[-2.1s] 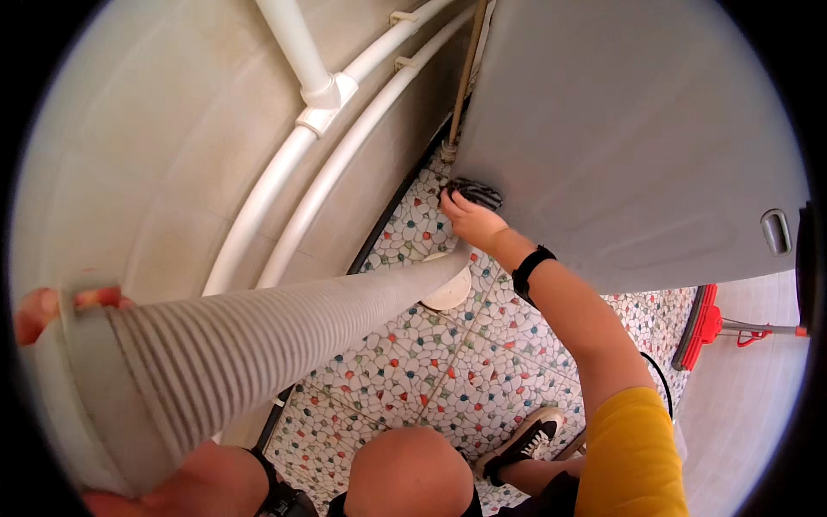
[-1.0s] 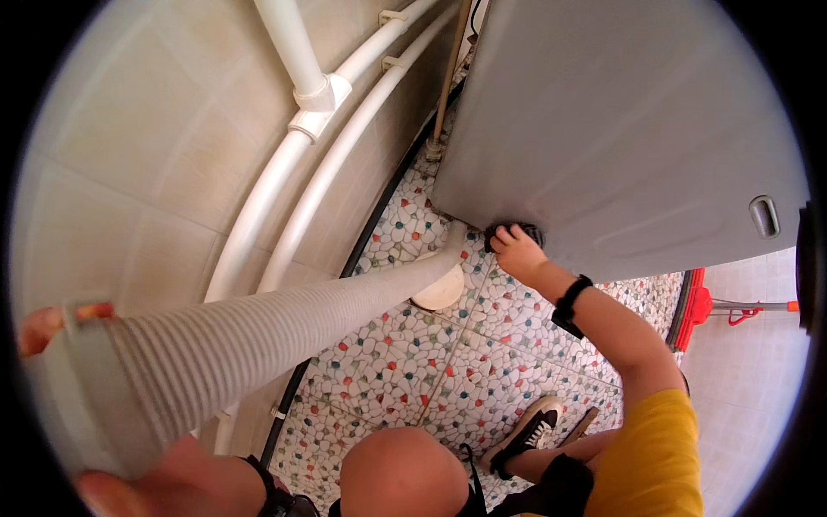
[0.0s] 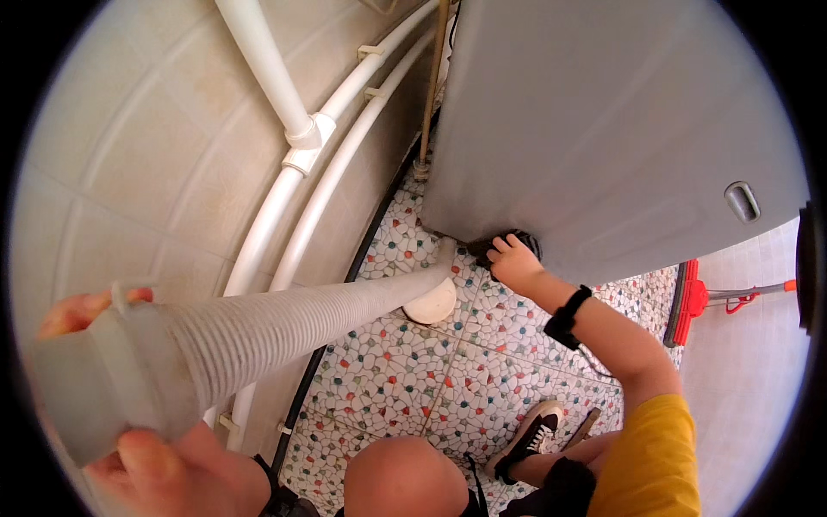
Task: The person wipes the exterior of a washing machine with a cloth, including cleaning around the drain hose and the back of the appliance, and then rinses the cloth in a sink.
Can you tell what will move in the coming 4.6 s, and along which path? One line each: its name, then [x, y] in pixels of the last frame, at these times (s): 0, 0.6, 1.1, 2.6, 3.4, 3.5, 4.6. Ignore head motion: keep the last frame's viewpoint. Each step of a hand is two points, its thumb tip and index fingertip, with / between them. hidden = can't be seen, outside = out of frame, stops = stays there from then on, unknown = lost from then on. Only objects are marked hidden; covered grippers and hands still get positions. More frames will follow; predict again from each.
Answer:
black striped cloth: [509, 246] [496, 237] [464, 144] [529, 298] [529, 299] [528, 301] [470, 272]
gray corrugated drain hose: [265, 333] [285, 306] [300, 285] [523, 116] [521, 79] [521, 83] [425, 155]
left hand: [119, 418]/[59, 318] [94, 392]/[62, 281] [150, 354]/[75, 237] outside outside outside [387, 197]/[382, 149]
right hand: [507, 277]/[505, 270] [486, 258]/[483, 251] [464, 179]/[461, 170] [539, 309]/[532, 311] [531, 307]/[523, 310] [530, 308]/[521, 310] [480, 265]/[472, 260]

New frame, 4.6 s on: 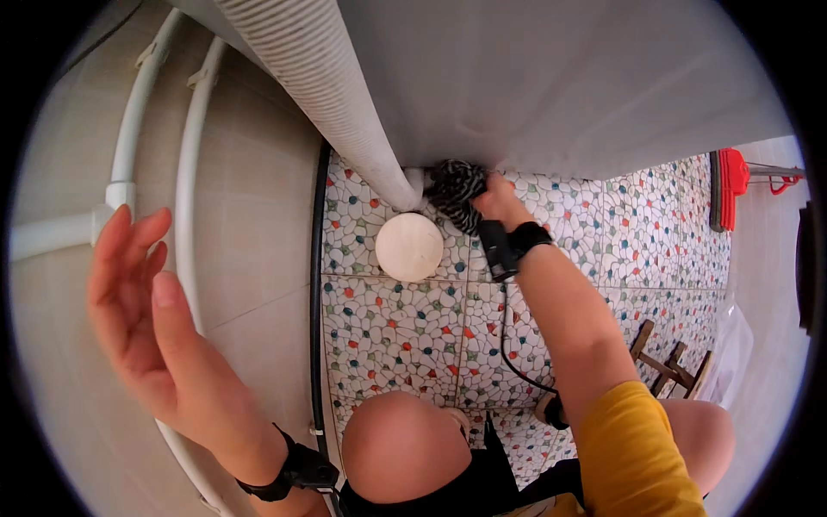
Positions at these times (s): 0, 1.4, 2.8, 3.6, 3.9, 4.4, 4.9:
black striped cloth: [456, 191] [615, 222] [573, 236] [715, 292] [740, 285] hidden hidden
left hand: [148, 280]/[118, 216] [599, 229]/[584, 202] [681, 309]/[682, 291] unknown
right hand: [464, 179]/[453, 176] [639, 223]/[644, 218] [585, 229]/[590, 213] [724, 281]/[716, 261] [749, 279]/[737, 260] unknown

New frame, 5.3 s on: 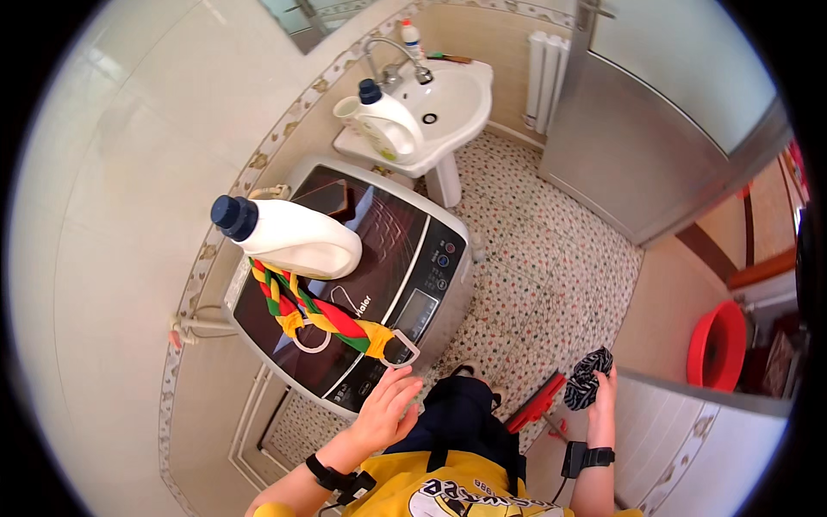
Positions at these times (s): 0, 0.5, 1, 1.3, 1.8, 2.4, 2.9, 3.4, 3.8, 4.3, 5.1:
black striped cloth: [587, 379] [605, 256] [575, 172] [547, 127] [475, 110] [445, 114] [449, 120] [452, 123] [454, 125] [448, 126] [449, 121]
left hand: [415, 405]/[420, 383] [451, 273]/[449, 240] [468, 193]/[456, 164] [509, 161]/[490, 141] [478, 109]/[468, 118] [449, 119]/[446, 119] [449, 122]/[441, 125] [449, 127]/[442, 131] [434, 114]/[432, 116] stops
right hand: [595, 372]/[605, 354] [613, 235]/[612, 228] [574, 158]/[569, 149] [546, 110]/[536, 107] [477, 100]/[471, 95] [426, 84]/[424, 85] [403, 67]/[401, 73] [447, 115]/[444, 119] [444, 127]/[445, 137] [442, 115]/[443, 123] [437, 118]/[442, 130]

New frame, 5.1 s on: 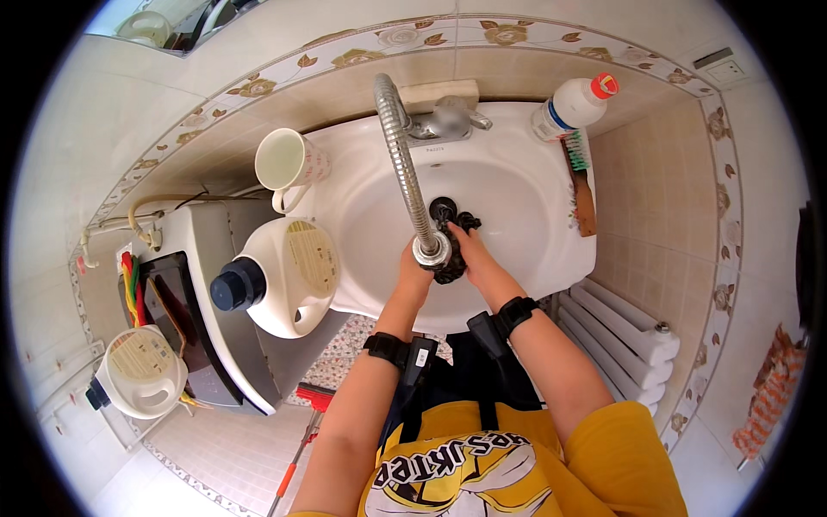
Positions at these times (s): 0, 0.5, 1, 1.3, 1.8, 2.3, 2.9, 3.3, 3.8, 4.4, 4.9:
black striped cloth: [450, 256] [444, 250] [436, 252] [443, 254] [440, 256] [442, 247] [448, 246] [449, 243] stops
left hand: [442, 245]/[436, 236] [438, 232]/[432, 228] [427, 224]/[433, 235] [441, 234]/[439, 227] [440, 236]/[438, 231] [421, 260]/[416, 250] [439, 255]/[436, 240] [417, 259]/[412, 251] [444, 257]/[440, 243] [427, 255]/[428, 248] [402, 264]/[398, 260]
right hand: [453, 223]/[449, 231] [452, 222]/[439, 235] [439, 221]/[434, 228] [456, 226]/[448, 225] [441, 225]/[436, 237] [468, 232]/[470, 226] [456, 243]/[460, 234] [469, 235]/[468, 235] [455, 268]/[458, 255] [473, 242]/[477, 247] [496, 256]/[496, 239]

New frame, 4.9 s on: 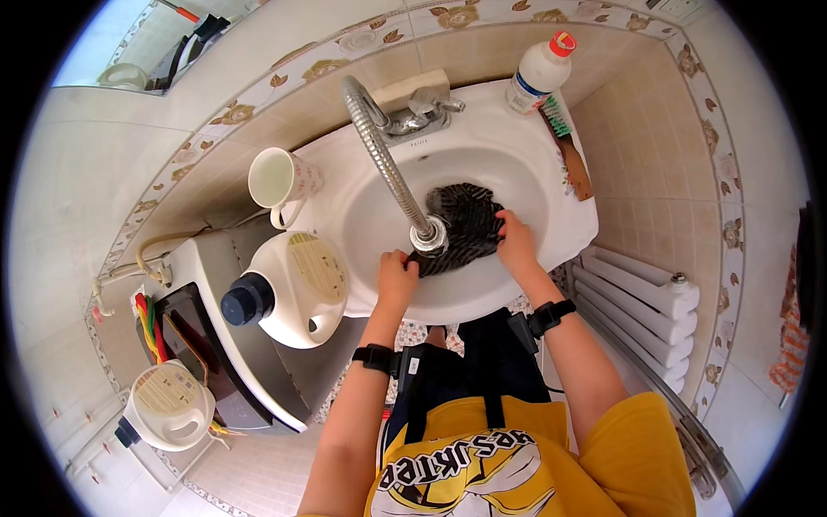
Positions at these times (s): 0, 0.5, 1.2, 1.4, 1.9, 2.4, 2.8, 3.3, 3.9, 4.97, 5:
black striped cloth: [461, 227] [461, 234] [460, 244] [458, 237] [456, 223] [456, 258] [454, 252] [453, 240] [450, 242] [456, 233] [455, 234]
left hand: [414, 260]/[410, 256] [455, 235]/[451, 230] [441, 252]/[433, 231] [425, 252]/[416, 230] [438, 230]/[415, 201] [450, 237]/[449, 230] [448, 235]/[440, 224] [447, 223]/[441, 222] [454, 229]/[444, 223] [441, 234]/[437, 235] [443, 233]/[439, 235]
right hand: [505, 238]/[503, 220] [464, 238]/[458, 225] [482, 246]/[475, 240] [494, 227]/[493, 216] [474, 238]/[476, 211] [457, 217]/[454, 218] [460, 213]/[447, 219] [452, 219]/[449, 220] [453, 218]/[444, 221] [473, 223]/[470, 205] [470, 223]/[466, 206]

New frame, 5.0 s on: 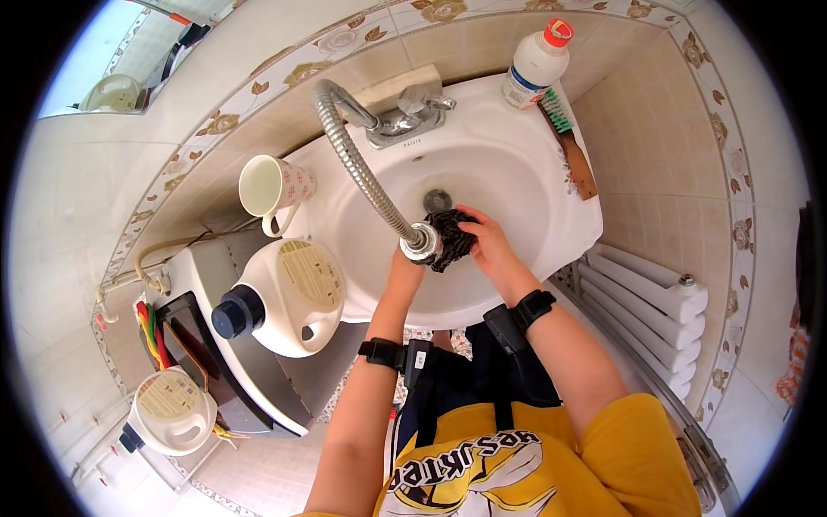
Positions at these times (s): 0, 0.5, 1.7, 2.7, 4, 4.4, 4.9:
black striped cloth: [448, 238] [440, 243] [440, 229] [457, 216] stops
left hand: [435, 238]/[431, 239] [431, 240]/[422, 234] [432, 239]/[419, 222] [439, 245]/[425, 223] [417, 241]/[405, 232] [398, 228]/[397, 229] [432, 246]/[422, 213]
right hand: [463, 226]/[459, 208] [449, 244]/[442, 224] [466, 230]/[469, 209] [457, 241]/[445, 218] [478, 231]/[462, 210] [488, 228]/[493, 226] [467, 235]/[455, 205]

